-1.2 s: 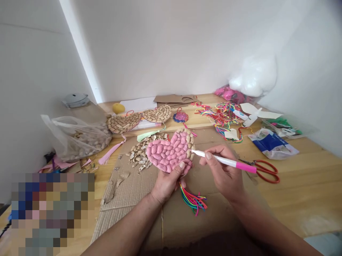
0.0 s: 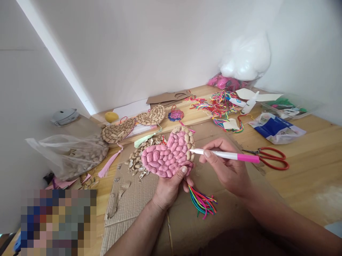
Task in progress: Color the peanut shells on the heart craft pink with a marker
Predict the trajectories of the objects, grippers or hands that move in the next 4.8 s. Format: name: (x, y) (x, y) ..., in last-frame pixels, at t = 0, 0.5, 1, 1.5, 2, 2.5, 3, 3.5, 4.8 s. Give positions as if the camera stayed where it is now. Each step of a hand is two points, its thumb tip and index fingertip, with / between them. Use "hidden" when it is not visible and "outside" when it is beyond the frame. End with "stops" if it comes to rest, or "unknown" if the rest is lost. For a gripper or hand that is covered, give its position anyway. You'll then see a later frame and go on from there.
pink and white marker: (225, 155) (223, 157) (221, 160) (222, 155) (221, 159) (221, 157) (221, 161) (221, 159) (218, 160)
right hand: (206, 151)/(205, 152) (205, 153)/(205, 157) (203, 157)/(204, 161) (205, 153)/(205, 155) (203, 157)/(205, 163) (204, 154)/(204, 156) (203, 156)/(205, 162) stops

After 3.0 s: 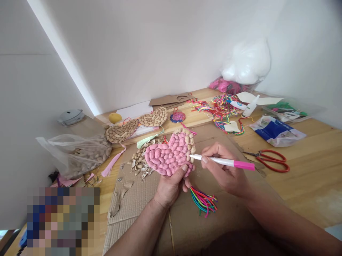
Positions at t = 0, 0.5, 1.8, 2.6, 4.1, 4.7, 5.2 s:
pink and white marker: (222, 161) (222, 160) (219, 161) (222, 169) (221, 159) (228, 152) (224, 153)
right hand: (204, 157)/(206, 163) (204, 157)/(206, 161) (204, 156)/(206, 160) (204, 161)/(206, 165) (204, 156)/(204, 157) (211, 152)/(209, 154) (208, 154)/(206, 155)

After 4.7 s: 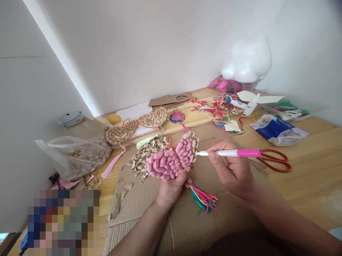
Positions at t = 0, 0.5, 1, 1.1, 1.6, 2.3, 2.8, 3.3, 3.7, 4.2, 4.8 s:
pink and white marker: (228, 153) (224, 154) (225, 155) (225, 156) (222, 157) (221, 158) (222, 158) (218, 159) (218, 158) (219, 156) (219, 160)
right hand: (210, 153)/(208, 155) (208, 154)/(206, 155) (207, 156)/(206, 159) (206, 157)/(205, 159) (206, 157)/(204, 159) (204, 158)/(204, 161) (205, 157)/(204, 160) (203, 159)/(201, 161) (202, 160)/(201, 162) (206, 157)/(203, 157) (204, 161)/(202, 161)

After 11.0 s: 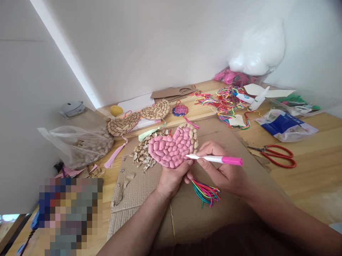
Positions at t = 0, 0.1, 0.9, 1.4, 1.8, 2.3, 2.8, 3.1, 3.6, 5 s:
pink and white marker: (214, 159) (214, 161) (213, 158) (222, 151) (218, 153) (215, 156) (219, 150) (216, 158) (213, 166) (214, 164)
left hand: (194, 160)/(190, 165) (194, 159)/(190, 168) (196, 160)/(191, 170) (194, 160)/(191, 161) (195, 161)/(191, 162) (196, 162)/(191, 169) (195, 160)/(192, 171) (194, 160)/(191, 174) (195, 159)/(191, 174) (193, 158)/(189, 171)
right hand: (199, 160)/(199, 160) (199, 160)/(198, 161) (199, 159)/(199, 160) (206, 152)/(205, 152) (202, 155)/(201, 154) (200, 158)/(199, 159) (204, 151)/(205, 151) (201, 156)/(202, 159) (198, 161)/(200, 165) (199, 160)/(201, 164)

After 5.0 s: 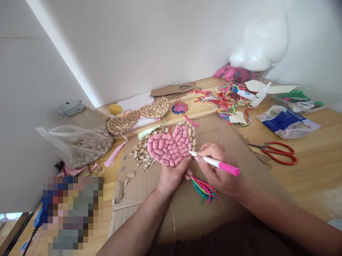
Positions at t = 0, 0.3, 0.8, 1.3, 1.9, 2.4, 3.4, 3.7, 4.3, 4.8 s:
pink and white marker: (214, 162) (216, 155) (218, 152) (218, 153) (216, 148) (216, 147) (217, 146) (214, 147) stops
left hand: (193, 156)/(189, 169) (191, 155)/(190, 160) (191, 155)/(190, 158) (192, 156)/(191, 159) (190, 154)/(189, 155) (189, 154)/(188, 155) (191, 155)/(189, 156) (191, 154)/(188, 155) (190, 153)/(189, 156) (191, 154)/(187, 158)
right hand: (198, 158)/(201, 161) (201, 153)/(203, 155) (203, 151)/(203, 154) (203, 152)/(204, 155) (203, 148)/(201, 150) (203, 148)/(202, 151) (203, 147)/(203, 150) (202, 149)/(201, 148) (202, 148)/(201, 148) (200, 150)/(200, 149)

